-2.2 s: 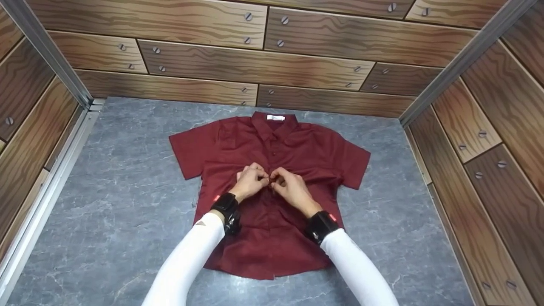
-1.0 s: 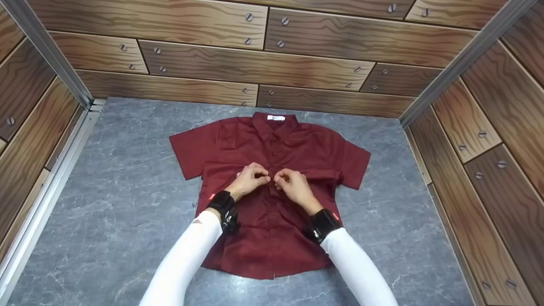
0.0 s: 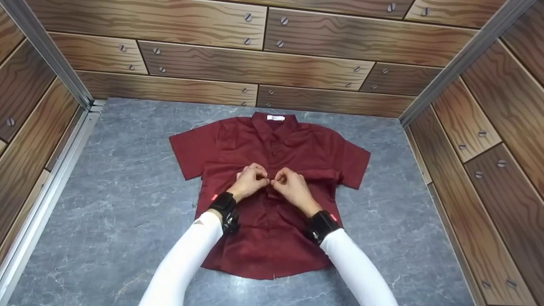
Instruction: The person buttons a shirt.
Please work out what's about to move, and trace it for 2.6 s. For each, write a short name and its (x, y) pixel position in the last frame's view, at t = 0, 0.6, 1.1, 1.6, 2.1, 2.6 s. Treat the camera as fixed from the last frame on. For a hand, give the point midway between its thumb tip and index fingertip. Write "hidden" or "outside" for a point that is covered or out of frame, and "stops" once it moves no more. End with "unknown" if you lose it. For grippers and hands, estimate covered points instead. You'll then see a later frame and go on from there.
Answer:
left hand: (276, 183) (273, 165) (266, 161) (265, 168) (255, 176) (260, 188)
right hand: (282, 185) (277, 208) (270, 228) (289, 184) (294, 187) (287, 191)

